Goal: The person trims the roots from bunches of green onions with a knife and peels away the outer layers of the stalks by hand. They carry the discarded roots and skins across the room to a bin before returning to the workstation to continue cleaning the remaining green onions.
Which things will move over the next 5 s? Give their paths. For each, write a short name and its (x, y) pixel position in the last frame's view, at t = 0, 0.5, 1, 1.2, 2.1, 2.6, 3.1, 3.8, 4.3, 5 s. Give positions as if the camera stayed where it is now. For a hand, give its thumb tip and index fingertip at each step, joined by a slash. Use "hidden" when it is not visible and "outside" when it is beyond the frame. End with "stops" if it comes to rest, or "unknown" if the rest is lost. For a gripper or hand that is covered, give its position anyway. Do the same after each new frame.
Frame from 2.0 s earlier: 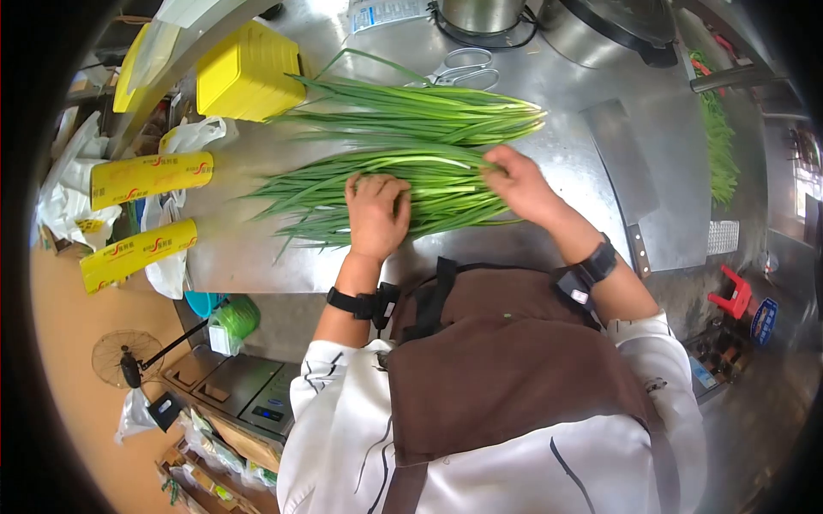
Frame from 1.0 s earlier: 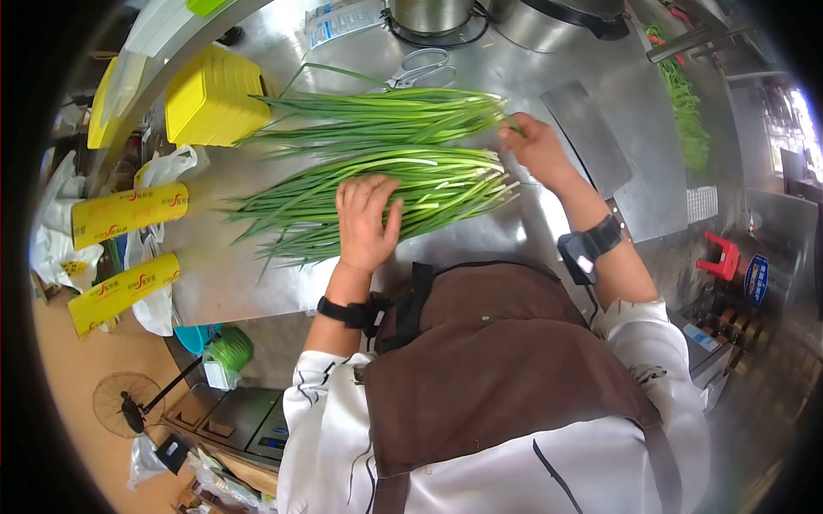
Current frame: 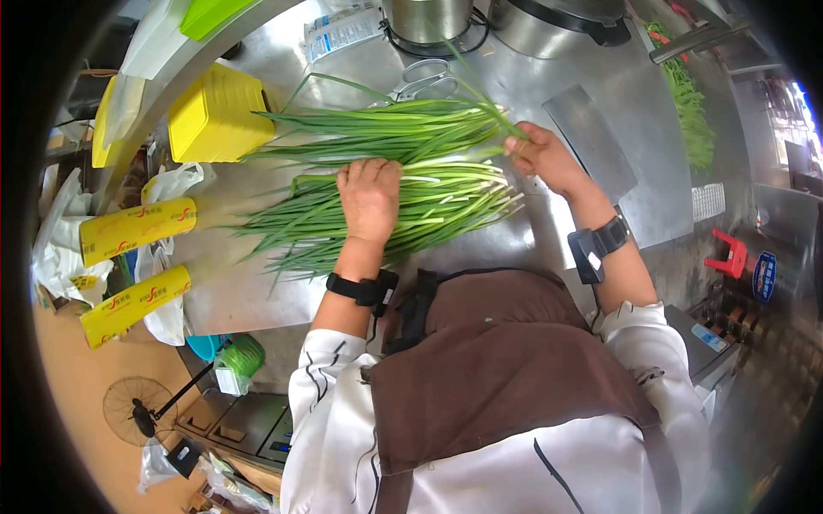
handful of peeled green onion leaves: (499, 118) (456, 136) (453, 143) (453, 148) (546, 160) (536, 194) (485, 211) (560, 185) (448, 210) (522, 164)
left hand: (395, 173)/(395, 165) (399, 164)/(398, 155) (405, 167)/(404, 158) (400, 168)/(399, 159) (422, 234)/(418, 222) (432, 241)/(430, 235) (455, 265)/(453, 248) (442, 262)/(444, 251) (430, 240)/(429, 234) (406, 251)/(403, 248)
right hand: (506, 140)/(501, 140) (472, 158)/(456, 152) (450, 148)/(444, 158) (447, 166)/(438, 165) (545, 178)/(530, 169) (515, 198)/(521, 228) (469, 229)/(469, 241) (542, 192)/(534, 197) (461, 229)/(463, 217) (512, 186)/(509, 183)

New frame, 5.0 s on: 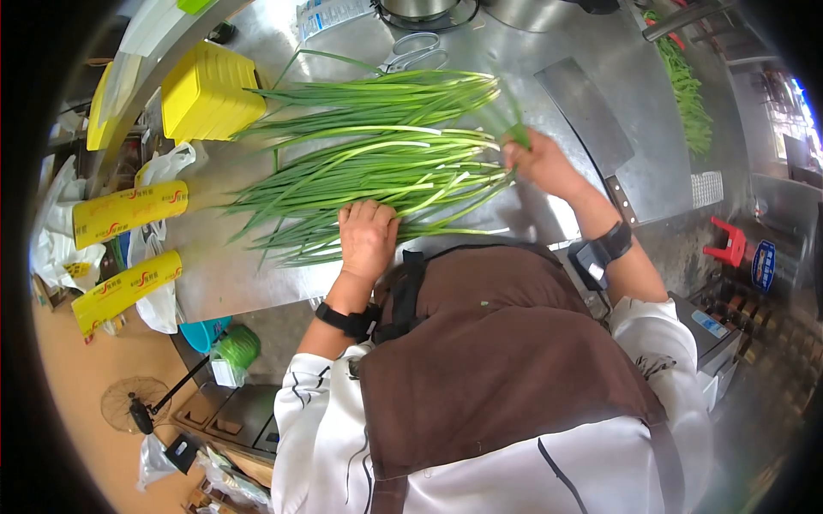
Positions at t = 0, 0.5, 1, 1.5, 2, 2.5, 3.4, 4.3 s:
handful of peeled green onion leaves: (514, 128) (442, 191) (548, 121) (449, 191) (562, 142) (588, 137) (462, 191) (492, 168)
left hand: (395, 219)/(392, 215) (400, 221)/(398, 218) (393, 233)/(396, 228) (440, 231)/(438, 224) (439, 229)/(436, 230) (450, 225)/(445, 218) (432, 216)/(438, 212) (465, 205)/(467, 197)
right hand: (504, 150)/(501, 149) (466, 207)/(473, 196) (522, 150)/(523, 158) (484, 217)/(481, 208) (541, 163)/(538, 162) (573, 158)/(569, 153) (500, 207)/(494, 204) (497, 204)/(505, 213)

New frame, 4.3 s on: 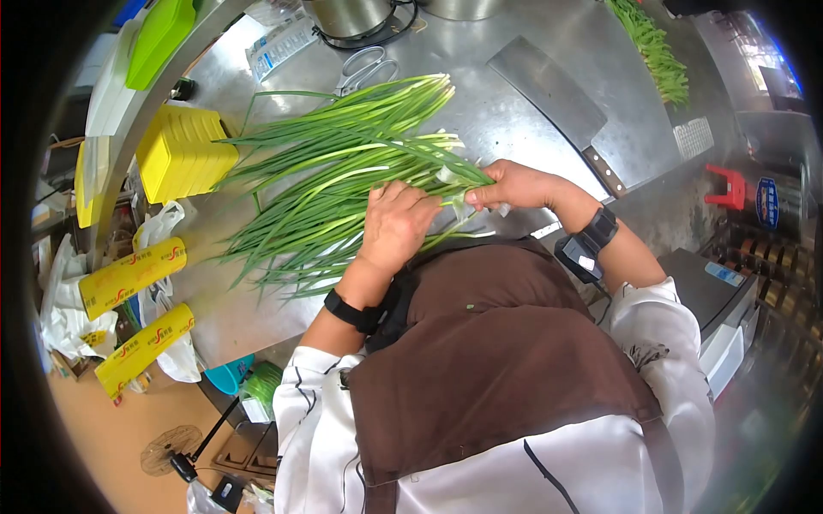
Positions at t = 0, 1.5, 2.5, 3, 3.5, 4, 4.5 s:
handful of peeled green onion leaves: (457, 167) (521, 121) (578, 66) (503, 86) (510, 83) (511, 54) (509, 76)
left hand: (437, 210)/(437, 202) (409, 210)/(409, 201) (384, 214)/(377, 192) (382, 217)/(374, 189) (387, 206)/(369, 169) (388, 208)/(381, 186) (373, 218)/(371, 203)
right hand: (467, 202)/(479, 210) (511, 137)/(504, 141) (585, 63)/(571, 85) (503, 106)/(516, 103) (519, 122)/(535, 107) (512, 110)/(506, 83) (504, 129)/(491, 119)

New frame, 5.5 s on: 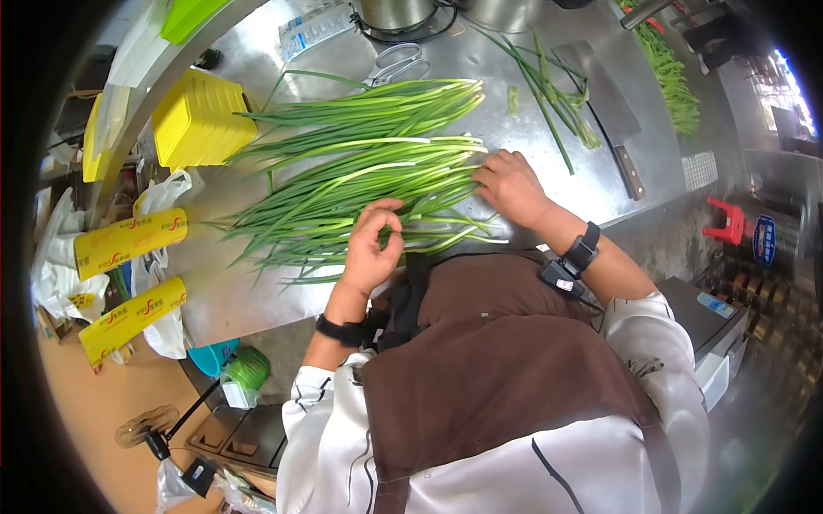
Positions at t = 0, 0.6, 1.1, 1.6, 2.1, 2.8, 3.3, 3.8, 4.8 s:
left hand: (396, 228)/(399, 221) (439, 183)/(441, 173) (430, 191)/(425, 185) (423, 216)/(418, 209) (427, 230)/(423, 223) (438, 214)/(436, 191) (435, 214)/(436, 203) (434, 212)/(431, 209) (388, 237)/(387, 229)
right hand: (480, 191)/(478, 181) (461, 183)/(464, 174) (471, 176)/(475, 174) (512, 157)/(514, 159) (492, 178)/(494, 177) (479, 183)/(479, 180) (482, 190)/(477, 187) (504, 170)/(498, 161) (462, 183)/(468, 191)

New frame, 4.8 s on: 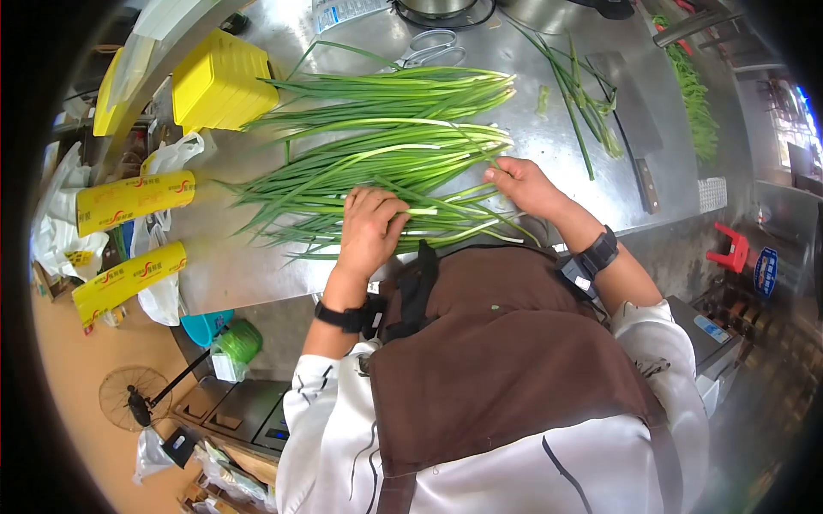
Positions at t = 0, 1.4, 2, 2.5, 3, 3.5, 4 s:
peeled green onion leaf: hidden (512, 118) hidden hidden hidden (488, 169) (569, 118)
left hand: (406, 219)/(405, 211) (433, 197)/(436, 188) (437, 201)/(435, 204) (432, 207)/(430, 209) (438, 209)/(435, 206) (435, 208)/(434, 206) (441, 197)/(439, 193)
right hand: (485, 174)/(490, 183) (518, 150)/(516, 161) (494, 196)/(495, 192) (532, 158)/(530, 161) (517, 184)/(516, 175) (522, 195)/(516, 180) (566, 136)/(578, 127)

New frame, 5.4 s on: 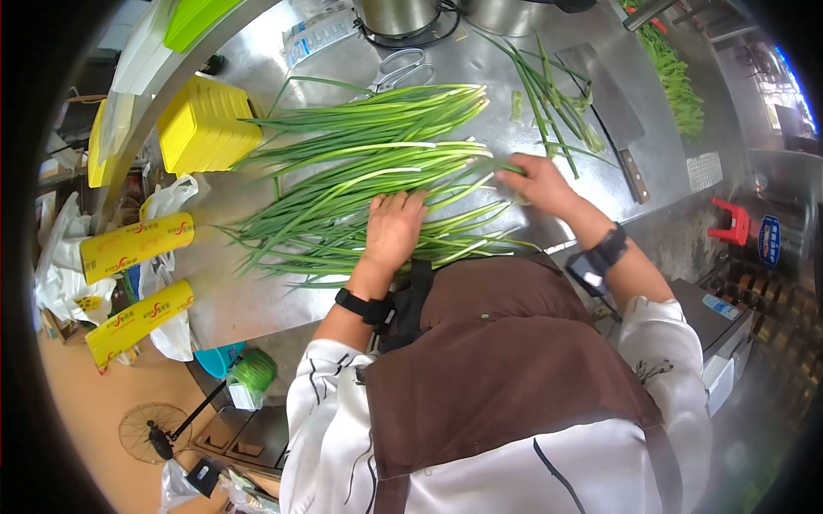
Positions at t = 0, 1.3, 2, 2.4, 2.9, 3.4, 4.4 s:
peeled green onion leaf: hidden hidden (443, 186) (519, 140) hidden hidden hidden
peeled green onion leaf: hidden hidden hidden hidden (424, 176) (475, 136) (523, 93)
left hand: (425, 211)/(423, 201) (420, 210)/(420, 212) (422, 211)/(418, 214) (419, 211)/(416, 211) (410, 193)/(409, 180) (406, 191)/(408, 180) (408, 203)/(404, 202)
right hand: (502, 178)/(508, 174) (445, 199)/(445, 191) (466, 191)/(457, 180) (561, 130)/(557, 123) (443, 175)/(436, 168) (498, 128)/(498, 128) (495, 139)/(492, 140)

